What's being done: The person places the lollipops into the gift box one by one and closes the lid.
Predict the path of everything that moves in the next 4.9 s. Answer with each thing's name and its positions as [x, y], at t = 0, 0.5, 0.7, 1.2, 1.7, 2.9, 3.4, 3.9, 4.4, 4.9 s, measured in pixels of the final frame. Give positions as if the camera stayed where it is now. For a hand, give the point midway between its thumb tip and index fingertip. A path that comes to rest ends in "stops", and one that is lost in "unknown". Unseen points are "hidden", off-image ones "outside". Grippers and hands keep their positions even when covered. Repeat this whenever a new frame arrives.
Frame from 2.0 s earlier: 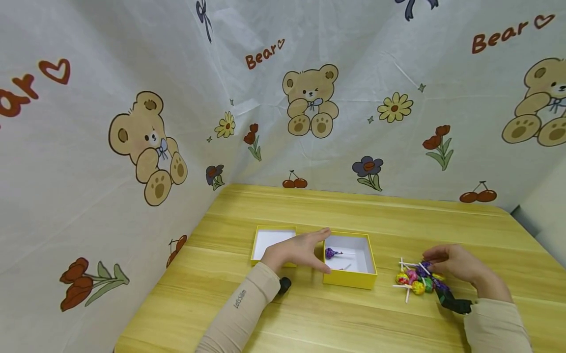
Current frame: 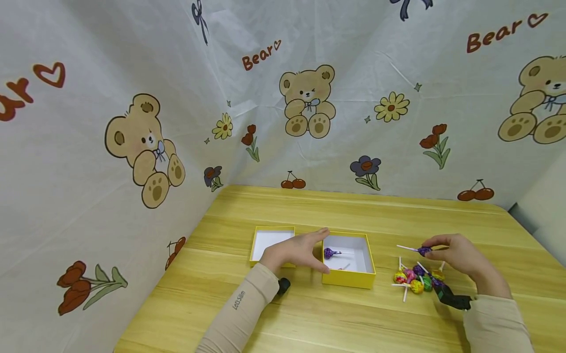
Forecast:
purple lollipop: [420, 250] [419, 246] [417, 244] [400, 256] [400, 256] [394, 252] [393, 244] [389, 240] [383, 237] [375, 236]
right hand: [427, 252] [427, 245] [426, 241] [425, 242] [410, 244] [396, 253] [396, 247] [393, 243] [386, 239] [378, 237]

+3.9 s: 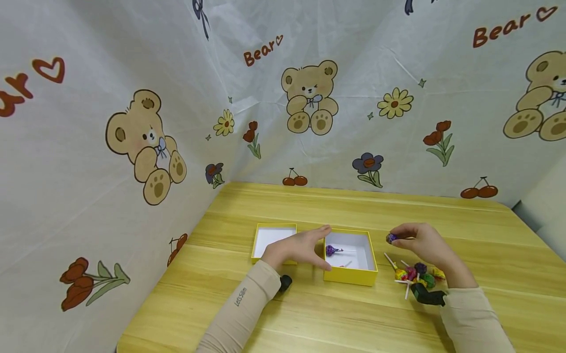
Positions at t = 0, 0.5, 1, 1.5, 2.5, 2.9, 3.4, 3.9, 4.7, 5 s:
purple lollipop: [392, 238] [385, 235] [378, 234] [358, 238] [338, 250] [335, 253] stops
right hand: [395, 241] [389, 237] [380, 235] [361, 241] [339, 253] [336, 256] [337, 259] [340, 254] [393, 234] [414, 236]

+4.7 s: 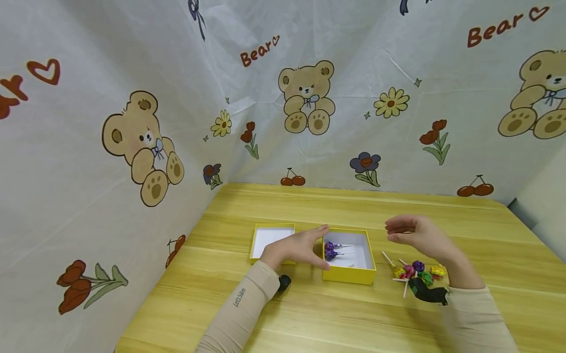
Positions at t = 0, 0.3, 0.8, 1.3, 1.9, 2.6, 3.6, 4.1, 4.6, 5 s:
purple lollipop: [418, 266] [418, 266] [418, 266] [419, 266] [418, 266] [418, 263] [411, 245] [401, 241] [392, 234] [382, 232]
right hand: [390, 232] [411, 235] [422, 250] [422, 261] [420, 265] [419, 262] [413, 242] [401, 237] [393, 231] [383, 231]

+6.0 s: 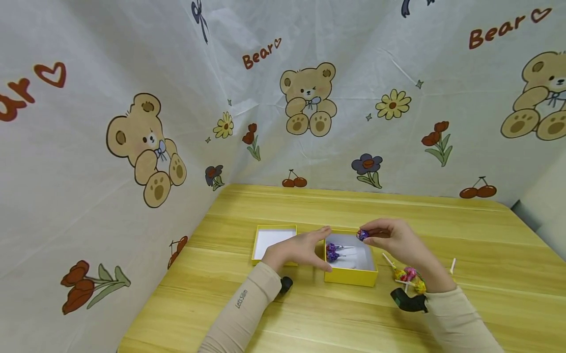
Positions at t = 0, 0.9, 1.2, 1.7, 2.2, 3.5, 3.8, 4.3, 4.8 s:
purple lollipop: [363, 236] [343, 250] [340, 253] [337, 255] [335, 258] stops
right hand: [367, 237] [347, 250] [345, 254] [342, 257] [339, 259] [378, 240] [396, 246] [404, 265] [401, 274]

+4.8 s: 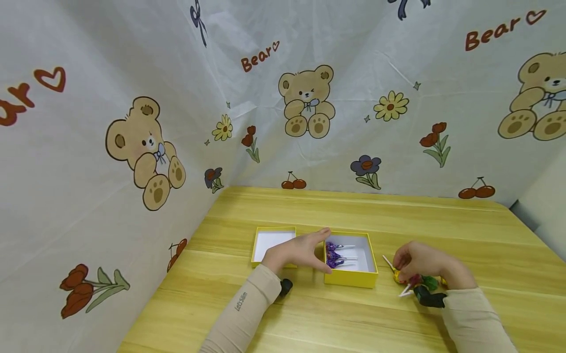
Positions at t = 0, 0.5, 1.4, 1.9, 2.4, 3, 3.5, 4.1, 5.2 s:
yellow and red lollipop: [398, 275] [397, 272] [396, 259] [396, 251] [397, 244] [394, 239] [390, 237] [383, 233] [355, 241]
right hand: [401, 274] [402, 275] [401, 262] [401, 252] [400, 246] [394, 241] [390, 240] [383, 234] [356, 244]

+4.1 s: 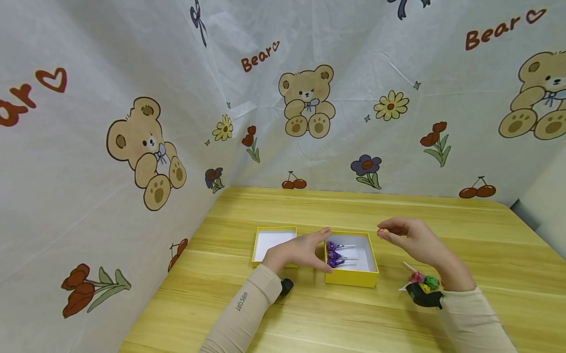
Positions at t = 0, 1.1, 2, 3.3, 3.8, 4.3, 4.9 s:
yellow and red lollipop: [383, 232] [355, 241] [345, 248] [335, 260] stops
right hand: [383, 234] [356, 243] [346, 248] [339, 265] [340, 266] [343, 257] [385, 247]

